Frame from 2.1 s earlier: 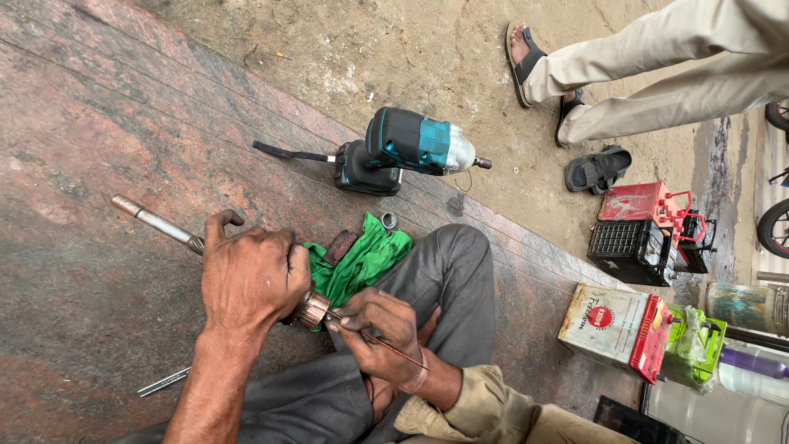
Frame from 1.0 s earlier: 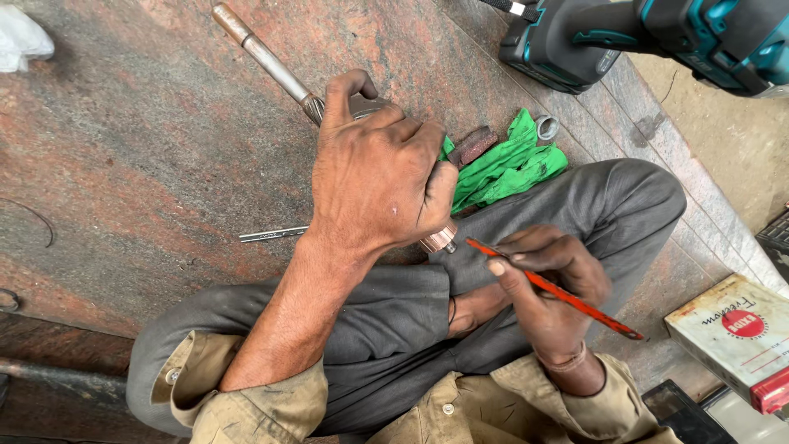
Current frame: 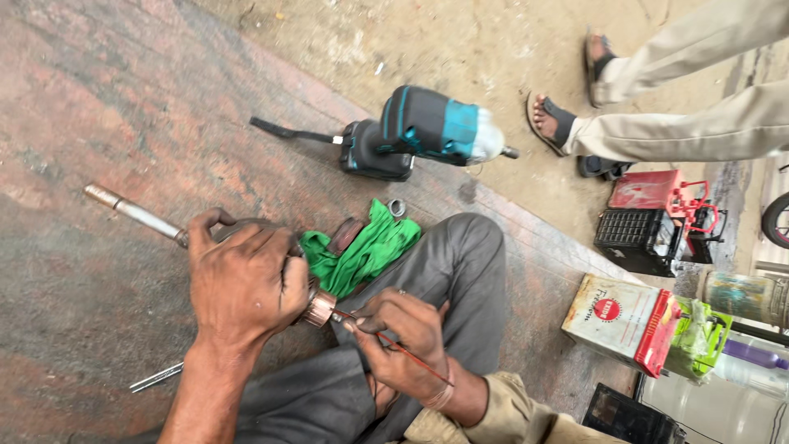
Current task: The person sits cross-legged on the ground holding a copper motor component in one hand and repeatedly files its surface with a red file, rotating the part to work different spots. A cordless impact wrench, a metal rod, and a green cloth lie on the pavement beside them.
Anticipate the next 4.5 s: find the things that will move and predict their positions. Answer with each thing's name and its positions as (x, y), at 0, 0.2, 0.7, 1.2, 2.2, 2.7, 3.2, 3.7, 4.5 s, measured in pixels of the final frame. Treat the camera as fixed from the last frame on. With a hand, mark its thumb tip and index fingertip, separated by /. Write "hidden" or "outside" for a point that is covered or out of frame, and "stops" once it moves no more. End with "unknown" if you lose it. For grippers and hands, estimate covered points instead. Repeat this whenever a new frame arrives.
motor armature with copper commutator and steel shaft: (249, 271) (250, 270) (252, 269) (251, 268) (248, 268) (246, 266) (252, 269) (273, 265) (274, 258)
thin red file blade: (392, 345) (393, 329) (390, 340) (385, 341) (388, 326) (388, 326) (409, 321) (421, 318) (406, 329)
left hand: (294, 253)/(288, 248) (290, 253)/(286, 249) (293, 251)/(287, 246) (286, 252)/(281, 240) (292, 268)/(283, 240) (291, 266)/(280, 243) (299, 273)/(281, 258) (323, 272)/(301, 252) (327, 261)/(304, 242)
right hand: (350, 327)/(369, 326) (350, 320)/(371, 318) (349, 326)/(371, 329) (343, 327)/(363, 328) (346, 322)/(365, 316) (345, 325)/(362, 315) (358, 322)/(372, 304) (382, 314)/(394, 300) (372, 307)/(391, 309)

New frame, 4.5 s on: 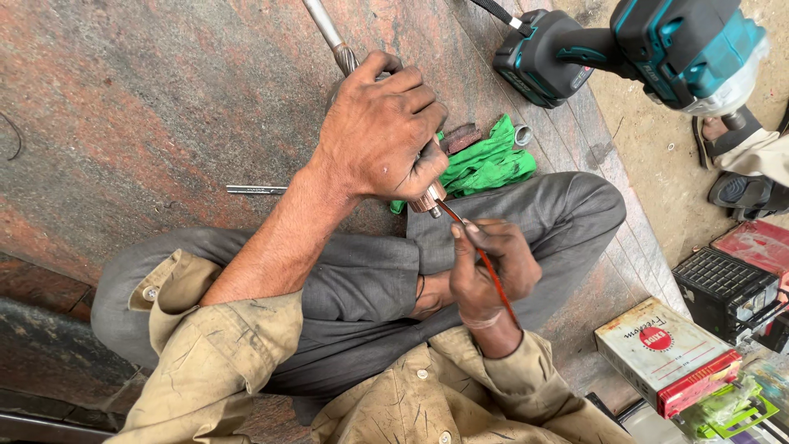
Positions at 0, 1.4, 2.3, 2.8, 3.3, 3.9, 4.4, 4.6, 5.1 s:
motor armature with copper commutator and steel shaft: (387, 128) (387, 126) (374, 121) (361, 120) (359, 121) (362, 127) (358, 127) (362, 128) (382, 129)
thin red file blade: (481, 257) (470, 262) (453, 248) (441, 248) (440, 245) (444, 243) (449, 246) (453, 245) (471, 251)
left hand: (436, 156)/(422, 126) (427, 150)/(414, 123) (412, 144)/(405, 118) (396, 134)/(393, 112) (393, 137)/(395, 112) (409, 153)/(396, 119) (408, 138)/(393, 117) (416, 130)/(393, 118) (426, 121)/(436, 74)
right hand: (456, 221)/(475, 232) (448, 224)/(460, 233) (434, 222)/(443, 226) (412, 213)/(429, 219) (411, 215)/(429, 218) (410, 218)/(428, 216) (415, 222)/(430, 219) (422, 216)/(437, 217) (442, 221)/(458, 226)

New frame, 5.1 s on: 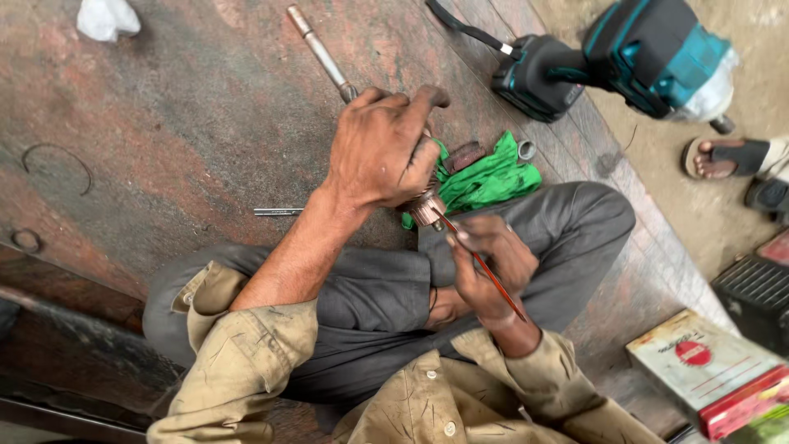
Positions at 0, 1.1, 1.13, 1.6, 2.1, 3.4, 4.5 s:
thin red file blade: (480, 263) (480, 257) (488, 266) (482, 270) (480, 261) (478, 279) (488, 267)
left hand: (429, 143)/(435, 101) (442, 142)/(444, 100) (441, 142)/(443, 100) (439, 140)/(442, 102) (438, 138)/(441, 98) (442, 135)/(445, 98) (444, 134)/(444, 97)

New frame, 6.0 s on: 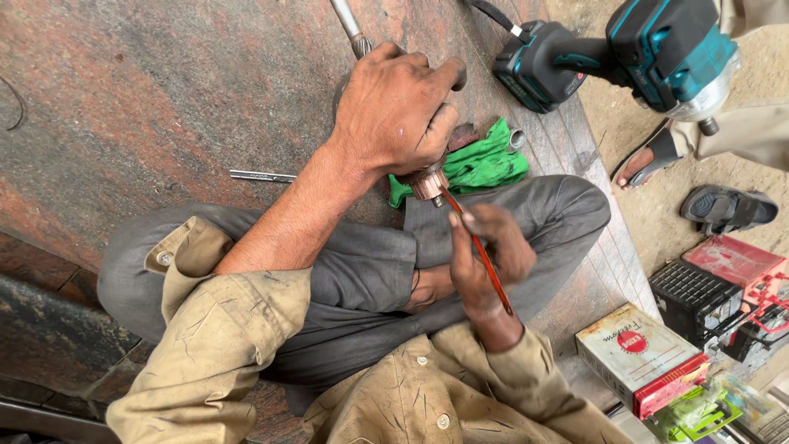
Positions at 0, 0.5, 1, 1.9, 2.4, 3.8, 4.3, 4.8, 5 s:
thin red file blade: (477, 249) (477, 237) (483, 249) (481, 251) (477, 236) (484, 239) (471, 249) (467, 244) (513, 243)
left hand: (449, 112)/(450, 78) (448, 112)/(447, 82) (450, 112)/(449, 79) (446, 114)/(445, 83) (441, 117)/(441, 90) (438, 113)/(440, 86) (436, 113)/(440, 86) (435, 120)/(439, 93) (435, 126)/(438, 102)
right hand: (454, 209)/(469, 216) (454, 206)/(469, 214) (451, 209)/(469, 216) (451, 212)/(467, 220) (452, 208)/(468, 214) (453, 207)/(471, 212) (446, 208)/(459, 222) (439, 212)/(457, 217) (483, 214)/(500, 213)

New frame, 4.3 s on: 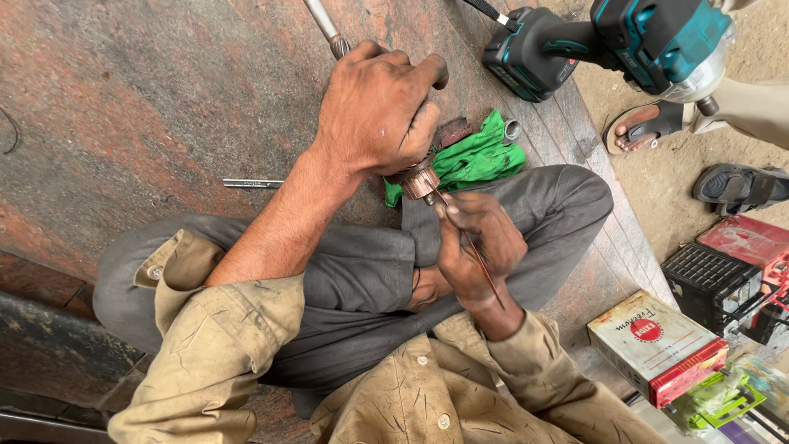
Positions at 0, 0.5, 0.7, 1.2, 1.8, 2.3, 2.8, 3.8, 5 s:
thin red file blade: (470, 245) (466, 240) (513, 237) (501, 231) (493, 265) (471, 274) (463, 262) (461, 246) (463, 243)
left hand: (426, 109)/(428, 81) (425, 116)/(428, 89) (425, 123)/(427, 98) (415, 150)/(419, 112) (411, 151)/(420, 118) (435, 118)/(436, 90) (432, 109)/(429, 85) (431, 86)/(427, 71) (430, 80)/(425, 59)
right hand: (442, 205)/(456, 218) (436, 209)/(454, 214) (481, 208)/(499, 207) (467, 221)/(469, 209) (446, 235)/(465, 229) (439, 232)/(458, 247) (439, 221)/(455, 237) (437, 205)/(451, 224) (438, 204)/(451, 215)

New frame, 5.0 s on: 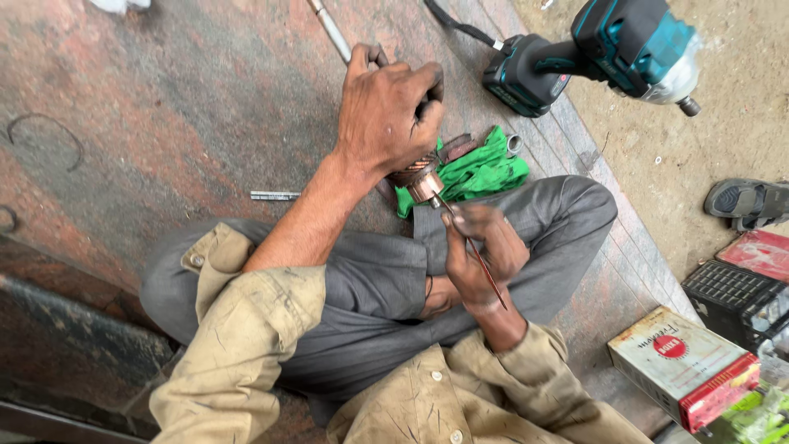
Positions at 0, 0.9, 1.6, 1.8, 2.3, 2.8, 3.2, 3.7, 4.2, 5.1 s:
thin red file blade: (472, 249) (457, 240) (452, 249) (453, 250) (466, 243) (469, 247) (466, 238) (471, 243) stops
left hand: (436, 100)/(430, 83) (436, 102)/(430, 92) (432, 103)/(428, 94) (429, 105)/(428, 98) (426, 105)/(425, 98) (428, 108)/(428, 101) (429, 106)/(428, 98) (430, 107)/(427, 98) (434, 107)/(433, 98) (440, 100)/(433, 90)
right hand: (447, 213)/(460, 223) (437, 201)/(450, 218) (438, 214)/(442, 222) (439, 220)/(440, 221) (443, 212)/(457, 220) stops

